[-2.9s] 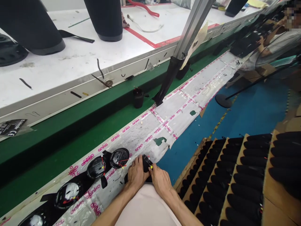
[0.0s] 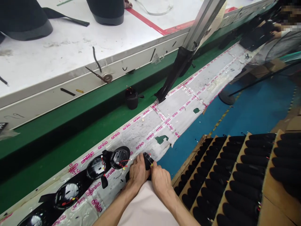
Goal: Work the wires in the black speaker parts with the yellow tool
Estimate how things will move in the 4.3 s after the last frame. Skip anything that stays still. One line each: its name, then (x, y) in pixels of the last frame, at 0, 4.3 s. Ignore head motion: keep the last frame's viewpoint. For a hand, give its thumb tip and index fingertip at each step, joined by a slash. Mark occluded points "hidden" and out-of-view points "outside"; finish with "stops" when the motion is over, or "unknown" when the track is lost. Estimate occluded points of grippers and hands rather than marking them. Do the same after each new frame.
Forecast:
black cylindrical speaker body: (146, 164) (155, 166)
left hand: (148, 165)/(141, 153) (160, 175)/(150, 149)

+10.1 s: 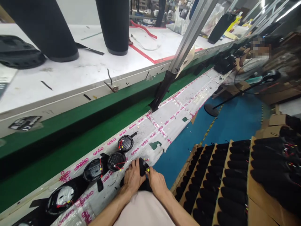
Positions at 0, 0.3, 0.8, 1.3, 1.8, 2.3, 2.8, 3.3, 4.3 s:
left hand: (142, 172)/(138, 158) (143, 173)/(139, 158) (141, 169)/(136, 157) (141, 168)/(136, 157) (142, 168)/(136, 156) (141, 168)/(136, 157) (144, 167)/(136, 157) (139, 167)/(136, 158) (145, 169)/(138, 157)
right hand: (149, 173)/(148, 172) (151, 170)/(150, 170) (148, 172)/(147, 171) (148, 172)/(147, 172) (148, 172)/(148, 172) (148, 172)/(148, 172) (150, 173)/(148, 172) (150, 172)/(148, 171) (153, 179)/(152, 180)

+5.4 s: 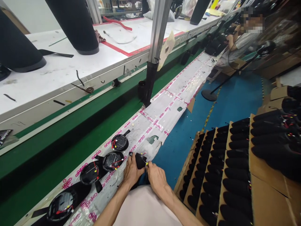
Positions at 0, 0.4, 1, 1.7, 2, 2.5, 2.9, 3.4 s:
yellow and black utility knife: (147, 164) (147, 165) (147, 164) (146, 164) (146, 164) (145, 164) (145, 162) (140, 161)
right hand: (150, 168)/(148, 167) (150, 168)/(148, 167) (152, 168)/(149, 165) (147, 167)/(147, 166) (146, 165)/(146, 166) (145, 165)/(146, 166) (146, 164)/(147, 164) (141, 161)/(144, 160)

